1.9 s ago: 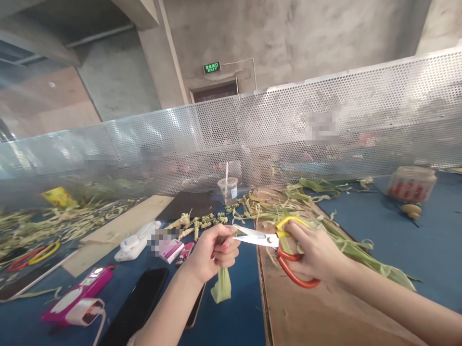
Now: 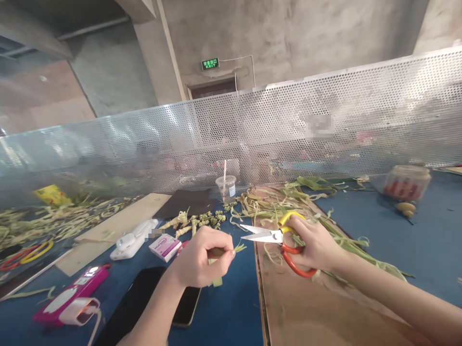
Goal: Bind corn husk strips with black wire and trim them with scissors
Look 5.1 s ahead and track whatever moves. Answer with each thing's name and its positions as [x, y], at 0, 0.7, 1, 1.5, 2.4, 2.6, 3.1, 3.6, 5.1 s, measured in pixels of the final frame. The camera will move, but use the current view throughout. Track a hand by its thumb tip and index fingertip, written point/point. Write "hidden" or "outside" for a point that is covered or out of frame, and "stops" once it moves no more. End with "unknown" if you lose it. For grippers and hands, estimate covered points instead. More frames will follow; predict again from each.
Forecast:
scissors with red and yellow handles: [280, 237] [282, 247] [281, 251] [281, 257] [284, 260] [283, 260] [287, 261] [285, 263] [280, 263]
bunch of corn husk strips: [217, 258] [221, 262] [221, 265] [222, 271] [226, 273] [227, 273] [226, 273] [227, 274] [234, 248]
left hand: [231, 255]/[223, 276] [234, 265]/[221, 276] [233, 269]/[224, 284] [236, 276]/[233, 291] [243, 284]/[244, 299] [244, 286]/[247, 301] [242, 283]/[239, 302] [243, 283]/[241, 305] [217, 221]/[218, 225]
right hand: [289, 246]/[289, 235] [293, 250]/[289, 238] [293, 254]/[287, 242] [291, 258]/[290, 247] [295, 261]/[291, 249] [294, 263]/[290, 249] [297, 262]/[294, 251] [296, 262]/[292, 251] [269, 284]/[249, 259]

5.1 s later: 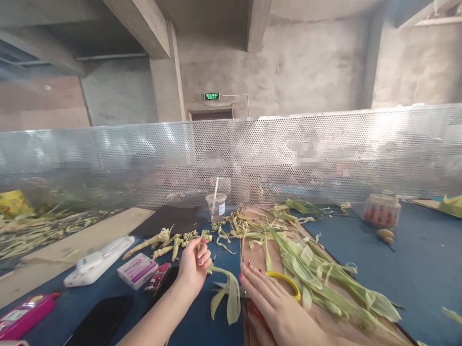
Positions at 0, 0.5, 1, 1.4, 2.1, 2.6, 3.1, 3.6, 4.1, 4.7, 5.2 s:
bunch of corn husk strips: [219, 272] [215, 280] [213, 284] [207, 267] [214, 268] [210, 265] stops
left hand: [203, 239]/[204, 243] [206, 240]/[208, 246] [206, 240]/[207, 246] [204, 217]/[210, 225] [213, 216]/[216, 224] [205, 214]/[207, 219] [202, 213]/[204, 216] [206, 214]/[209, 219] [205, 214]/[208, 219] [204, 214]/[208, 219] [202, 213]/[205, 217]
right hand: [256, 317]/[235, 284] [253, 335]/[232, 311] [257, 332]/[237, 308] [260, 333]/[244, 280] [217, 277]/[207, 298] [217, 274]/[209, 287] [212, 293]/[208, 293] [210, 296]/[206, 300] [209, 296]/[205, 302] [205, 306]/[205, 300] unknown

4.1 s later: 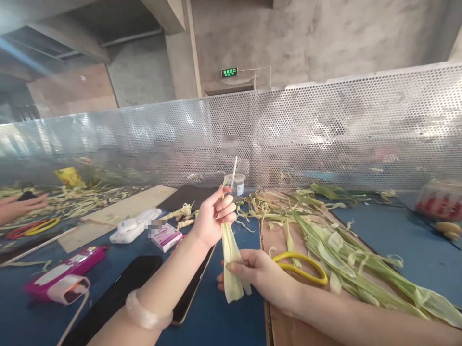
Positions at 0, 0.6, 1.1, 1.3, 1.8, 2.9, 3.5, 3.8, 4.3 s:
bunch of corn husk strips: [230, 241] [230, 241] [229, 239] [227, 238] [226, 238] [226, 238] [231, 237] [230, 235] [224, 232]
left hand: [224, 188]/[228, 192] [223, 188]/[228, 192] [221, 187]/[225, 190] [219, 187]/[223, 190] [219, 187]/[221, 188] [218, 186]/[221, 187] [221, 185]/[227, 188] [218, 184]/[224, 186] [212, 184]/[216, 185]
right hand: [230, 265]/[226, 270] [226, 273]/[225, 268] unknown

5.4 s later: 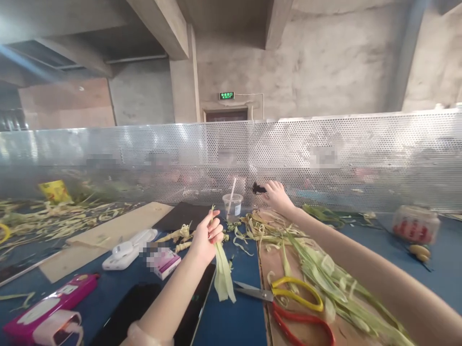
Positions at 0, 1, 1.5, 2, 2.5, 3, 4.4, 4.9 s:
bunch of corn husk strips: [221, 259] [223, 268] [218, 265] [224, 286] [222, 275] [219, 275] [228, 278] [230, 278]
bundle of black wire: [258, 188] [252, 243] [253, 246] [273, 257] [283, 264] [287, 269] hidden [291, 274]
left hand: [215, 211]/[219, 213] [225, 217]/[229, 219] [225, 225]/[228, 216] [263, 257]/[264, 257] [252, 239]/[250, 244] [251, 237]/[250, 245] [259, 242]/[259, 252] [258, 240]/[257, 250]
right hand: [264, 197]/[261, 190] [273, 254]/[267, 257] [259, 250]/[248, 245] [276, 266]/[268, 255] [289, 261]/[281, 247] [309, 323]/[311, 308] [261, 263]/[259, 271] unknown

